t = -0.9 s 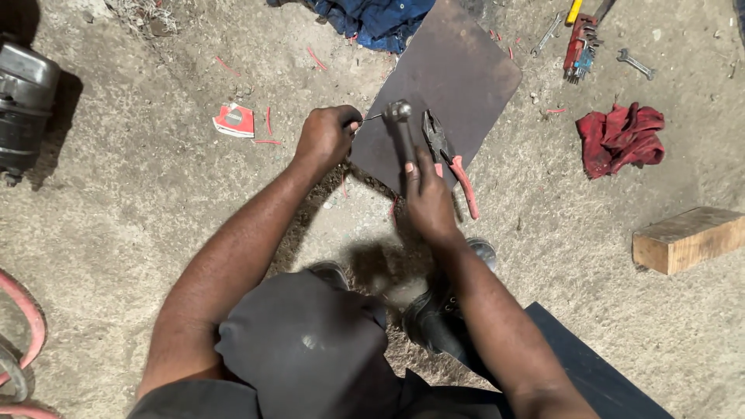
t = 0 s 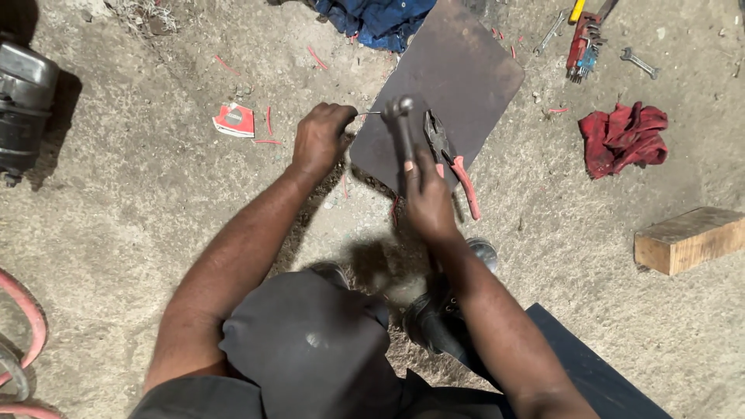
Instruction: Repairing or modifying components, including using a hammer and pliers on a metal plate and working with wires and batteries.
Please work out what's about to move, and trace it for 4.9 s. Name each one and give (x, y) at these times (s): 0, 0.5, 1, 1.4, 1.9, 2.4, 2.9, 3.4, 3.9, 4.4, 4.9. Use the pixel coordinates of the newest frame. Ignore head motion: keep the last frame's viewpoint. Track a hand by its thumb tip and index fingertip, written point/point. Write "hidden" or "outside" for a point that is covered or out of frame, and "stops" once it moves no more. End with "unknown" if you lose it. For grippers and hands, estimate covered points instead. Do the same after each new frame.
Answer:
ball-peen hammer: (404, 140) (406, 143) (419, 146) (421, 139) (415, 132) (422, 129) (427, 135) (426, 133) (428, 130) (450, 107) (454, 105)
pliers with red handles: (449, 161) (449, 161) (449, 161) (449, 161) (449, 161) (449, 161) (449, 161) (449, 161) (449, 161) (449, 161) (435, 177)
short piece of wire: (367, 113) (370, 116) (374, 115) (373, 110) (373, 105) (378, 106) (377, 110) (376, 111) (380, 110) (371, 117) (372, 131)
left hand: (347, 127)/(355, 112) (351, 126)/(359, 114) (363, 118)/(363, 114) (357, 112)/(361, 109) (360, 107)/(366, 104) (355, 112)/(365, 105) (352, 114)/(366, 107) (349, 115)/(363, 108) (359, 116)/(366, 110) (355, 122)/(358, 114) (356, 152)/(367, 138)
right hand: (414, 165)/(422, 146) (410, 169)/(419, 149) (422, 170)/(431, 153) (421, 163)/(428, 146) (416, 156)/(424, 137) (423, 154)/(431, 136) (425, 165)/(430, 141) (424, 164)/(434, 136) (431, 154)/(439, 130) (438, 159)/(465, 136) (433, 223)/(433, 208)

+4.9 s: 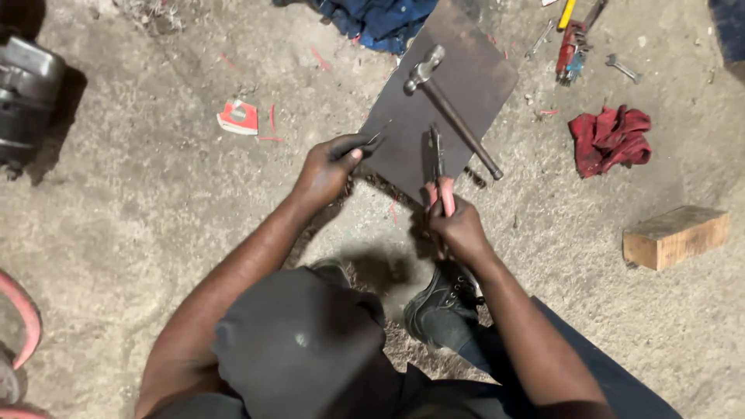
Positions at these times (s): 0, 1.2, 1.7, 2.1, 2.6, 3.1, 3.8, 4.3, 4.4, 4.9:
ball-peen hammer: (449, 113) (449, 113) (449, 113) (449, 113) (439, 106) (439, 113) (582, 44) (557, 24) (562, 20) outside
pliers with red handles: (440, 178) (407, 209) (468, 202) (464, 213) (497, 156) (463, 144) (659, 15) outside outside hidden
short piece of wire: (375, 136) (379, 147) (353, 168) (377, 181) hidden hidden hidden outside outside outside
left hand: (359, 156)/(370, 143) (364, 166)/(377, 151) (333, 164)/(347, 148) (368, 177)/(372, 173) (281, 144)/(283, 142) (272, 110)/(270, 106) outside outside outside outside
right hand: (434, 225)/(434, 211) (416, 230)/(415, 205) (441, 227)/(432, 192) (434, 226)/(432, 199) (468, 166)/(487, 135) (463, 169)/(473, 132) (602, 77)/(614, 49) (577, 65)/(576, 46) (575, 47)/(574, 42) outside

